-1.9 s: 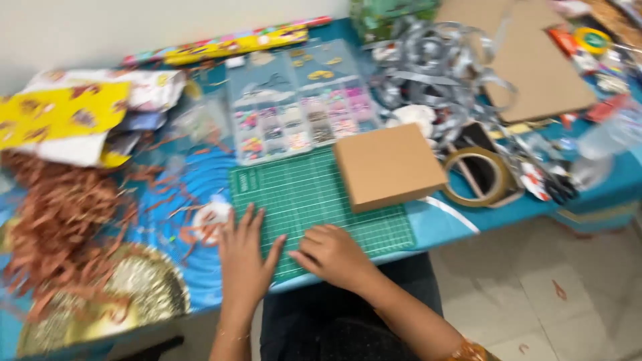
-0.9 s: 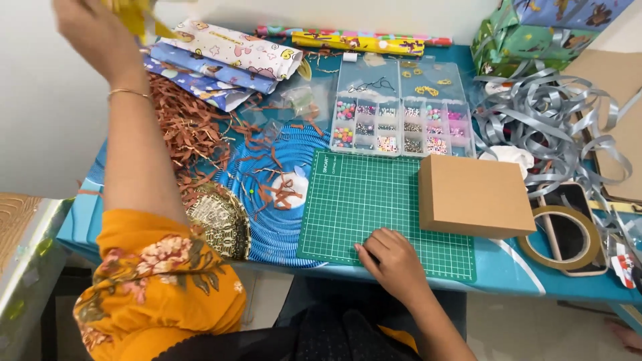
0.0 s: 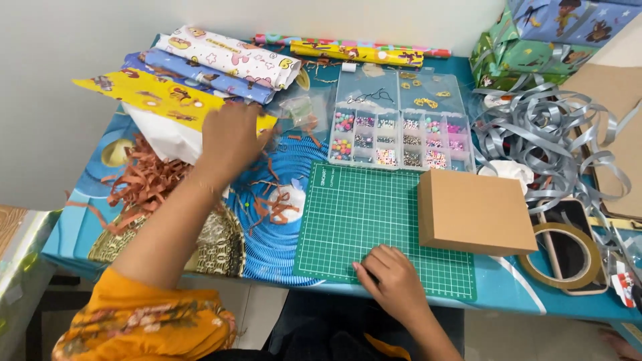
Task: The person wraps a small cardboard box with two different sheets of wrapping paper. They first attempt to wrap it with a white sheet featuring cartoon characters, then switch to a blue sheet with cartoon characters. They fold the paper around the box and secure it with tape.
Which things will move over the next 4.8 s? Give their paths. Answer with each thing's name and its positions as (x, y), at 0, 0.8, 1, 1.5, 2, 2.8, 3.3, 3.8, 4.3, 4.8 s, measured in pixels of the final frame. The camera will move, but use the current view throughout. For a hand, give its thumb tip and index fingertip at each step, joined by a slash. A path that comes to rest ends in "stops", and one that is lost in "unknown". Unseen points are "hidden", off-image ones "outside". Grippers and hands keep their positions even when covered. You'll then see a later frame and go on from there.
small brown cardboard box: (475, 212) (475, 212) (475, 212) (475, 212) (475, 212) (475, 212) (475, 212) (472, 213) outside (474, 352)
white cartoon wrapping paper sheet: (233, 56) (217, 1) (212, 49) (375, 239) (382, 225) (381, 255) (379, 252) (387, 257) (399, 257) (414, 233)
left hand: (279, 127)/(257, 116) outside (92, 80)/(116, 81) (213, 241)/(210, 213) (354, 253)/(354, 228) (367, 337)/(365, 309) (353, 295)/(356, 284) (354, 319)/(349, 304) (343, 269)/(371, 259) (386, 279)/(382, 238)
right hand: (353, 265)/(365, 272) (356, 265)/(366, 271) (384, 265)/(387, 247) (474, 274)/(466, 260) (418, 287)/(445, 263) (491, 264)/(478, 237) (523, 209)/(547, 197) (491, 218)/(493, 207) outside (514, 315)/(498, 265)

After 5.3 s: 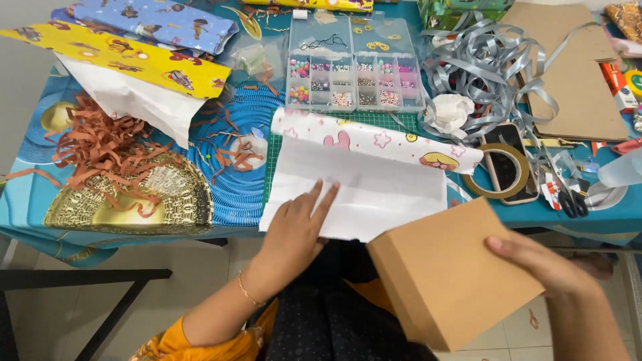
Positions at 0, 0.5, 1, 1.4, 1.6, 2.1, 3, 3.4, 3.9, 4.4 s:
small brown cardboard box: (456, 273) (419, 251) (410, 171) (370, 151) (370, 153) (364, 152) (359, 125) stops
white cartoon wrapping paper sheet: (363, 175) (353, 187) (343, 189) (360, 178) (361, 180) (362, 174) (364, 160) (362, 157) (353, 151) (352, 150)
left hand: (322, 238)/(336, 186) (332, 250)/(332, 195) (304, 235)/(333, 203) (315, 245)/(332, 210) (314, 244)/(331, 212) (314, 240)/(333, 215) (334, 149)/(328, 147) (334, 144)/(335, 122) (285, 123)/(273, 99) (298, 191)/(280, 164)
right hand: (490, 239)/(468, 235) (450, 216)/(430, 187) (445, 156)/(433, 159) (393, 146)/(412, 125) (389, 147)/(407, 133) (384, 142)/(409, 125) (411, 162)/(407, 159) (407, 153)/(409, 139) (370, 156)/(365, 137) (367, 154)/(363, 138)

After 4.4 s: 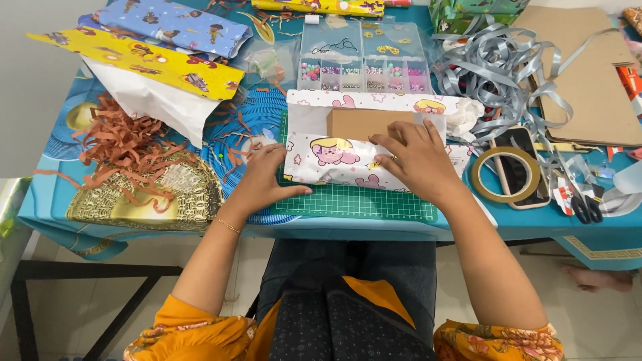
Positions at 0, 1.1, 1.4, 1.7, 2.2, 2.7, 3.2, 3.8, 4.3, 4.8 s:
white cartoon wrapping paper sheet: (361, 152) (373, 150) (377, 149) (378, 149) (377, 143) (372, 142) (377, 142) (381, 147) (383, 144) (377, 145)
left hand: (308, 192)/(291, 166) (373, 197)/(378, 159) (374, 196)/(380, 159) (376, 195)/(380, 158) (379, 194)/(379, 152) (389, 190)/(377, 151) (379, 153)/(375, 128) (372, 145)/(371, 125) (373, 141)/(369, 125) (360, 141)/(361, 119)
right hand: (376, 157)/(373, 141) (372, 104)/(370, 90) (392, 93)/(396, 91) (396, 119)/(395, 109) (393, 97)/(392, 99) (393, 143)/(385, 126) (386, 150)/(384, 132) (423, 139)/(435, 141) (424, 129)/(436, 119) (393, 144)/(398, 128)

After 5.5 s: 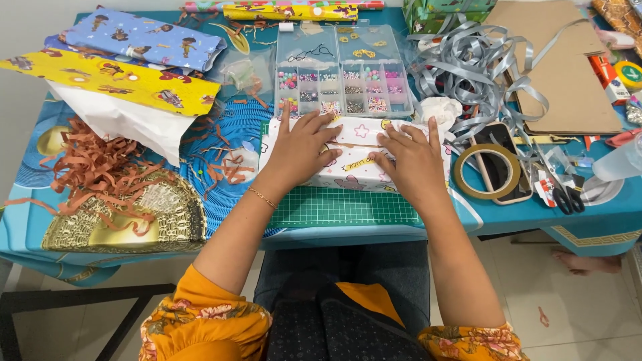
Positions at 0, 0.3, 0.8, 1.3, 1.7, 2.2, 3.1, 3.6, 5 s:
small brown cardboard box: (359, 146) (359, 146) (359, 146) (359, 146) (359, 146) (348, 171) (341, 161) (321, 161) (331, 178)
white cartoon wrapping paper sheet: (356, 153) (357, 154) (357, 154) (357, 153) (355, 155) (353, 183) (342, 180) (336, 175) (330, 207)
left hand: (340, 150)/(340, 130) (340, 150)/(341, 130) (342, 151)/(340, 131) (341, 148)/(333, 118) (323, 156)/(297, 114) (350, 229)/(350, 181) (324, 210)/(339, 167) (323, 206)/(339, 161) (317, 254)/(323, 256)
right hand: (372, 154)/(379, 139) (373, 154)/(379, 139) (372, 154)/(379, 140) (373, 155)/(379, 139) (373, 155)/(379, 140) (390, 184)/(388, 160) (376, 174)/(370, 168) (363, 186)/(361, 176) (385, 156)/(387, 134)

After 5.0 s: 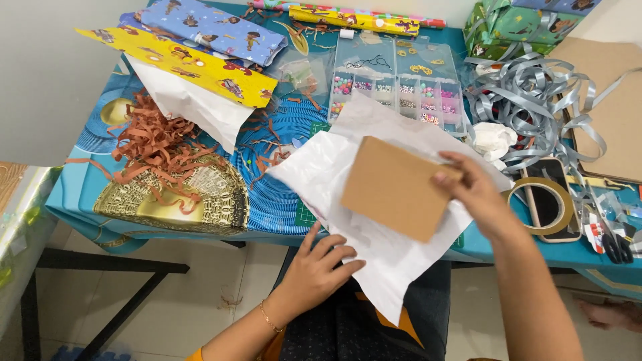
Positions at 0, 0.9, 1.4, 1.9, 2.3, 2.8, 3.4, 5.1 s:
small brown cardboard box: (399, 189) (434, 210) (427, 231) (449, 214) (469, 210) (422, 196) (438, 164) hidden
white cartoon wrapping paper sheet: (371, 216) (385, 203) (384, 194) (367, 163) (377, 164) (384, 147) (381, 160) outside
left hand: (354, 261)/(359, 263) (375, 232)/(385, 198) (389, 106)/(391, 98) (340, 72)/(336, 64) (364, 153)/(357, 125) (367, 224)/(360, 183) (281, 123)/(270, 66) outside
right hand: (436, 174)/(438, 152) (478, 201)/(478, 187) (479, 231)/(474, 214) (504, 221)/(494, 205) (527, 220)/(513, 206) (471, 178)/(454, 169) (488, 140)/(471, 143) unknown

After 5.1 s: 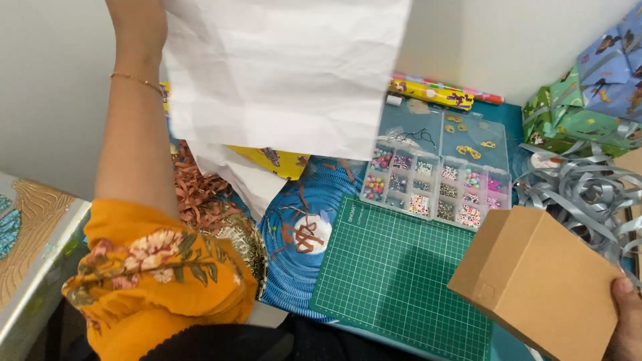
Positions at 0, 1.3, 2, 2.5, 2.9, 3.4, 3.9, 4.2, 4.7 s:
white cartoon wrapping paper sheet: (281, 70) (252, 45) (249, 60) (236, 107) stops
blue cartoon wrapping paper sheet: hidden (282, 93) (345, 97) (271, 54) (206, 38) (195, 37) (433, 182) (425, 252) (448, 253)
small clear plastic bag: (338, 138) (338, 138) (386, 128) (391, 144) (337, 131) (337, 132) (343, 152) (349, 173) (349, 173)
left hand: (205, 12)/(194, 1) (227, 60)/(236, 71) (225, 91)/(255, 60) (184, 55)/(172, 41) (58, 16)/(38, 5) (41, 33)/(19, 20) (332, 163)/(331, 152) (343, 222)/(338, 188) (331, 241)/(327, 235)

